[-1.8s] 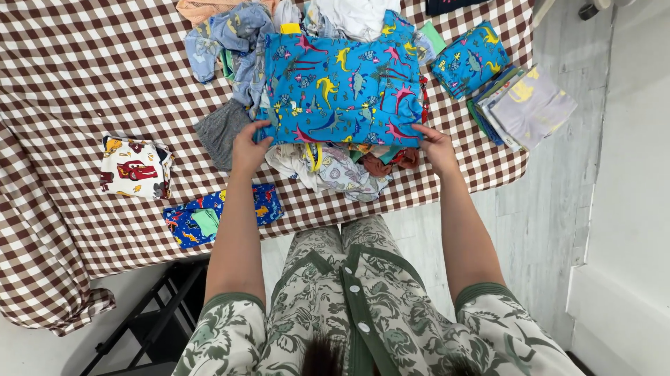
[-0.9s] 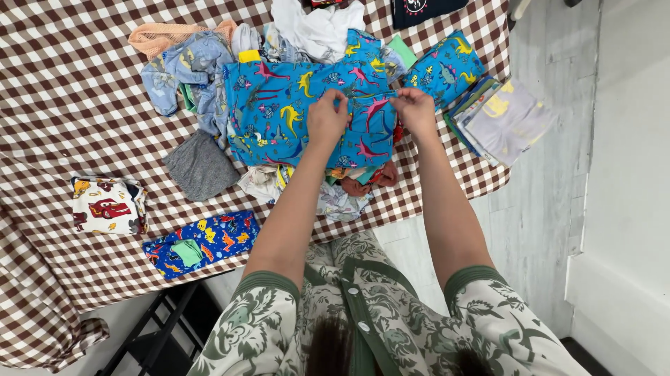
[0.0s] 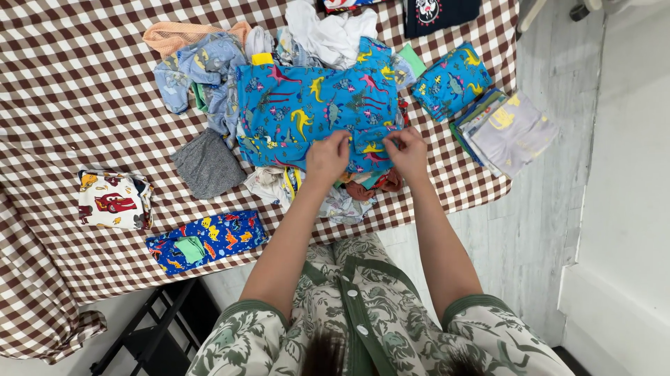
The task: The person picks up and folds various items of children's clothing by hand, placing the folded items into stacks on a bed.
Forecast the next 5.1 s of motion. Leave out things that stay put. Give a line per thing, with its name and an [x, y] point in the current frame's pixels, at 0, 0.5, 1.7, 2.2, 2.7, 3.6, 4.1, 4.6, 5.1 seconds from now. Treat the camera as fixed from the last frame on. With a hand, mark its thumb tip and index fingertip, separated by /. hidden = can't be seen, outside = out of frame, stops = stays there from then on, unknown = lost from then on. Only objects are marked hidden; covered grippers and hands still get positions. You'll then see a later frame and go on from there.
blue dinosaur-print shirt: [318, 113] [329, 126] [317, 143] [319, 147] [318, 150] [305, 151] [331, 147] [352, 150] [353, 145]
left hand: [346, 140]/[348, 134] [249, 82]/[238, 68] [241, 146]/[239, 138] [243, 160]/[246, 148] [243, 136]/[245, 142] [249, 160]/[247, 141] [287, 174]/[280, 146] [308, 150]/[309, 135] [325, 159]/[316, 149]
right hand: [385, 142]/[388, 137] [392, 67]/[396, 69] [400, 152]/[393, 143] [380, 162]/[376, 148] [366, 147]/[370, 138] [362, 143]/[369, 119] [313, 158]/[305, 135] [379, 149]/[375, 131] [382, 138]/[388, 124]

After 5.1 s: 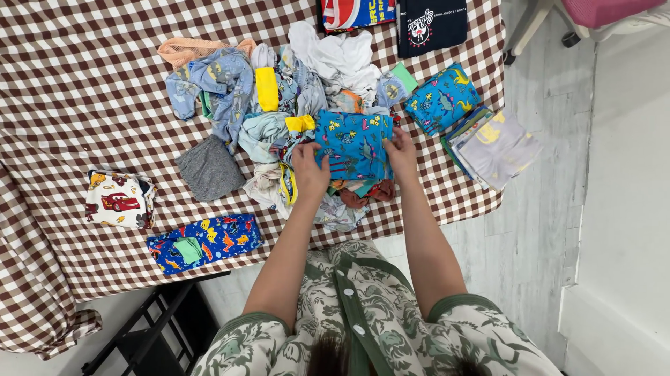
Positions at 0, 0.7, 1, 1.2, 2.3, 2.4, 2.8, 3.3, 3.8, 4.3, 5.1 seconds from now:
blue dinosaur-print shirt: [354, 145] [360, 146] [402, 157] [427, 173] [406, 162] [398, 157] [337, 141] [334, 143] [349, 148] [366, 155] [366, 155]
left hand: [326, 158]/[318, 147] [344, 152]/[338, 143] [411, 189]/[425, 171] [450, 220]/[470, 206] [378, 155]/[371, 125] [355, 143]/[348, 125] [268, 139]/[289, 136] [291, 149]/[289, 140] [295, 153]/[294, 138] [319, 143]/[308, 136] [319, 143]/[312, 137]
right hand: [382, 141]/[388, 127] [374, 145]/[386, 133] [431, 139]/[405, 139] [456, 153]/[427, 146] [427, 174]/[412, 159] [414, 169]/[408, 151] [316, 184]/[305, 155] [311, 148]/[317, 135] [388, 168]/[381, 146] [421, 188]/[418, 183] [407, 192]/[411, 185]

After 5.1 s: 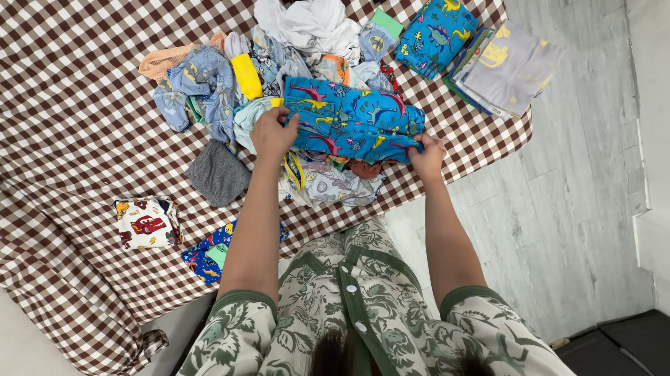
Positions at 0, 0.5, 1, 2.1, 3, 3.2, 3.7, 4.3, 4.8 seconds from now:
blue dinosaur-print shirt: [353, 120] [350, 124] [351, 121] [348, 121] [348, 117] [349, 117] [348, 117] [327, 115] [325, 116]
left hand: [296, 119]/[288, 115] [297, 124]/[288, 114] [300, 104]/[296, 88] [347, 132]/[351, 116] [353, 137]/[353, 110] [352, 136]/[353, 108] [366, 125]/[366, 119] [335, 119]/[325, 114] [294, 121]/[277, 108]
right hand: [411, 150]/[414, 142] [407, 145]/[410, 136] [420, 135]/[419, 131] [407, 139]/[414, 129] [423, 106]/[429, 107] [405, 130]/[416, 107] [409, 131]/[418, 120] [365, 118]/[366, 113] [359, 118]/[361, 112]

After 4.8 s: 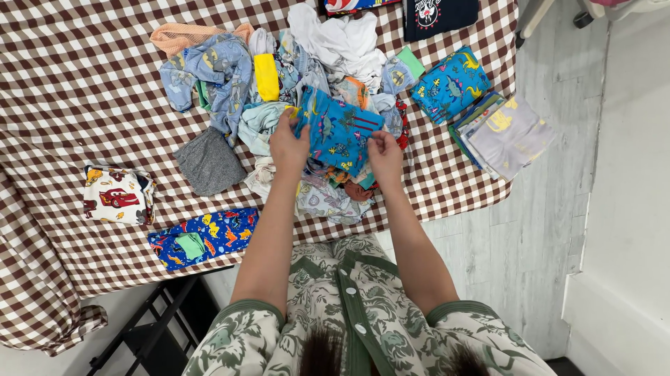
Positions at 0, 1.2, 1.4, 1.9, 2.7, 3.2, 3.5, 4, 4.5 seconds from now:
blue dinosaur-print shirt: [338, 131] [328, 131] [325, 128] [287, 142] [306, 131] [302, 131] [300, 135] [296, 163] [214, 213]
blue dinosaur-print pants: [450, 85] [449, 83] [456, 80] [322, 132] [224, 211] [223, 217] [223, 223] [206, 236] [130, 270]
left hand: [308, 128]/[294, 112] [358, 133]/[355, 112] [363, 132]/[357, 109] [339, 164]/[309, 134] [223, 218]/[216, 211] [223, 225]/[216, 217] [223, 229]/[216, 222] [206, 242]/[199, 234] [146, 277]/[131, 268]
right hand: [369, 140]/[372, 134] [441, 93]/[440, 97] [446, 89]/[458, 84] [341, 139]/[332, 132] [335, 145]/[339, 148] [333, 137]/[335, 135] [324, 138]/[322, 127] [323, 175]/[309, 143] [246, 225]/[233, 194]

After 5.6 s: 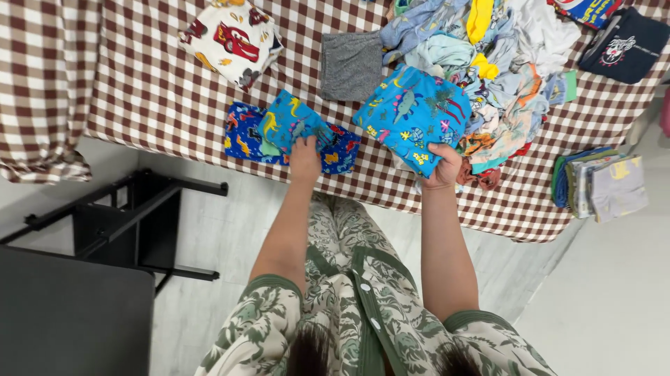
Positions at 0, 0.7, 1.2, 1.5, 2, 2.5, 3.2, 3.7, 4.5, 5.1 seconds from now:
blue dinosaur-print shirt: [415, 117] [365, 151] [290, 131] [279, 123] [286, 130] [287, 127] [297, 126] [311, 120] [304, 126] [296, 124]
blue dinosaur-print pants: [293, 123] [274, 125] [232, 89] [226, 82] [228, 84] [230, 83] [252, 94] [284, 118] [280, 115] [238, 78]
left hand: [317, 156]/[314, 139] [249, 106]/[235, 92] [203, 73]/[195, 59] [202, 71]/[196, 57] [200, 70]/[195, 58] [206, 70]/[198, 60] [251, 103]/[247, 91] [302, 157]/[304, 138] [278, 136]/[281, 108] [211, 80]/[205, 70]
right hand: [432, 146]/[432, 116] [376, 175]/[375, 147] [301, 154]/[305, 130] [286, 145]/[291, 129] [296, 154]/[299, 137] [291, 145]/[307, 139] [260, 114]/[272, 101] [311, 137]/[313, 133] [307, 126]/[317, 125] [305, 143]/[325, 146]

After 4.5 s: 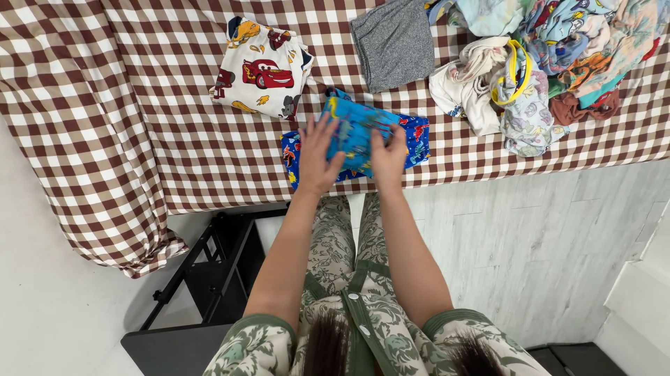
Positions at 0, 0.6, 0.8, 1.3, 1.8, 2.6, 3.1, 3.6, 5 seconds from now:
blue dinosaur-print shirt: [372, 131] [354, 129] [355, 130] [346, 131] [418, 118] [437, 122] [438, 123] [445, 123] [485, 125]
blue dinosaur-print pants: [343, 131] [279, 109] [278, 110] [276, 110] [303, 120] [306, 123] [309, 122] [310, 123] [328, 124]
left hand: [350, 155]/[341, 122] [255, 124]/[244, 115] [252, 125]/[235, 121] [267, 134]/[243, 131] [328, 150]/[315, 124] [314, 166]/[316, 155] [319, 160]/[335, 154] [352, 168]/[357, 162] [422, 152]/[413, 143]
right hand: [375, 129]/[384, 122] [370, 145]/[393, 140] [369, 144]/[389, 141] [366, 142]/[366, 128] [438, 143]/[439, 115] [455, 147]/[455, 118] [455, 147]/[455, 119] [461, 149]/[463, 121] [503, 152]/[501, 124]

